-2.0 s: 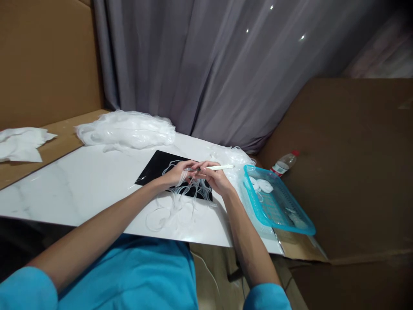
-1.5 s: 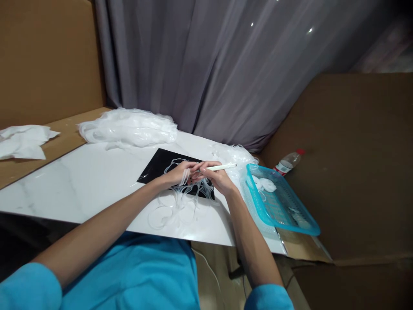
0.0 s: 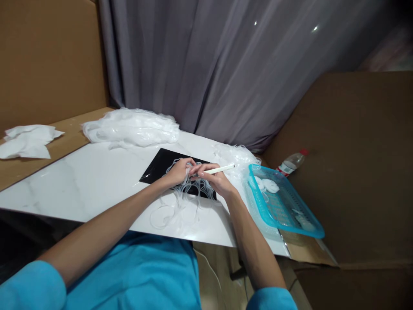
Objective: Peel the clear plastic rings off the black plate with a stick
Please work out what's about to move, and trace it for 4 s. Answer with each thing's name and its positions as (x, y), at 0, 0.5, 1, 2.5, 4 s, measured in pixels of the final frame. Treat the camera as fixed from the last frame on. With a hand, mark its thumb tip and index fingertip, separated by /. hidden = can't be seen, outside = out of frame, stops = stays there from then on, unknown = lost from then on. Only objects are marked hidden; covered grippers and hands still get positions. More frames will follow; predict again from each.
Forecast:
left hand: (198, 171)/(196, 169) (197, 169)/(195, 169) (196, 161)/(196, 167) (191, 151)/(194, 163) (197, 164)/(196, 174)
right hand: (199, 173)/(199, 177) (198, 170)/(197, 172) (205, 160)/(206, 164) (200, 164)/(202, 169) (196, 170)/(196, 173)

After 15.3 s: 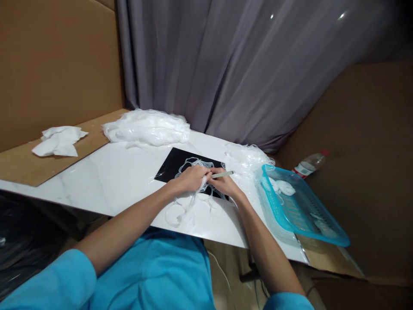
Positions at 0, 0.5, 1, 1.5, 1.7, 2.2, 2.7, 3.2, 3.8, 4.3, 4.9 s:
white pen-like stick: (221, 175) (221, 176) (220, 175) (220, 176) (220, 177) (220, 177) (220, 176) (220, 177) (219, 179) (222, 175) (232, 169)
bunch of clear plastic rings: (203, 182) (203, 182) (204, 182) (204, 182) (204, 182) (204, 182) (204, 182) (204, 182) (204, 183) (204, 180) (195, 167)
left hand: (211, 174)/(207, 181) (210, 174)/(207, 181) (209, 175)/(206, 181) (209, 175)/(207, 181) (210, 175)/(207, 181) (209, 174)/(206, 182) (209, 175)/(206, 182) (209, 175)/(206, 182) (208, 176)/(206, 183) (211, 173)/(207, 180) (206, 151)/(205, 165)
right hand: (206, 177)/(210, 181) (207, 177)/(210, 181) (207, 177)/(209, 181) (207, 177)/(209, 181) (207, 178)/(210, 181) (207, 177)/(209, 180) (207, 177)/(210, 181) (208, 176)/(210, 180) (209, 177)/(210, 180) (208, 174)/(209, 178) (216, 163)/(217, 170)

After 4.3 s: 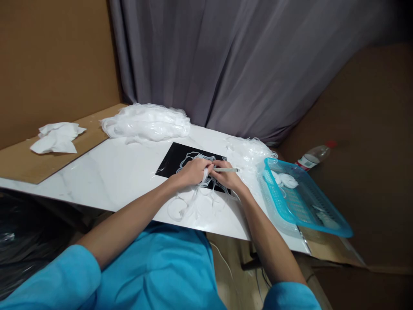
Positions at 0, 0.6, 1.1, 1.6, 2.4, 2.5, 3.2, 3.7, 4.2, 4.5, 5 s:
white pen-like stick: (224, 170) (234, 163) (227, 168) (227, 167) (209, 184) (208, 186) (208, 188) (208, 205) (241, 159) (245, 173) (224, 211)
bunch of clear plastic rings: (205, 175) (197, 162) (184, 153) (179, 175) (168, 229) (173, 231) (172, 234) (173, 227) (173, 228) (162, 226) (156, 221)
left hand: (212, 167)/(208, 175) (207, 145)/(207, 159) (195, 139)/(198, 143) unknown
right hand: (209, 169)/(211, 173) (218, 157)/(218, 164) (211, 172)/(213, 177) (213, 170)/(213, 175) (190, 194)/(196, 192) (189, 197)/(196, 195) (190, 200)/(198, 197) (189, 200)/(187, 203) (229, 147)/(227, 152) (219, 161)/(224, 170) (188, 222)/(195, 223)

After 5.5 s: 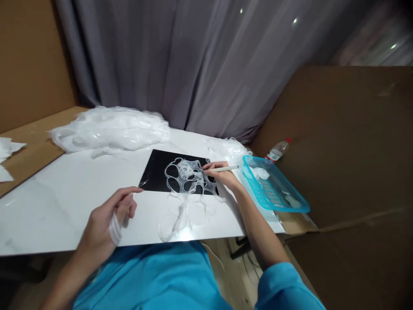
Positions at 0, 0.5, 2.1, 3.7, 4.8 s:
white pen-like stick: (223, 169) (219, 173) (233, 170) (237, 169) (230, 181)
bunch of clear plastic rings: (115, 230) (108, 234) hidden hidden (168, 217)
clear plastic web with ring cutouts: (189, 178) (194, 180) (199, 180) (202, 181) (204, 193)
right hand: (205, 171)/(210, 174) (202, 175)/(205, 178) (213, 167)/(216, 171) (220, 161)/(220, 165) (226, 185)/(224, 187)

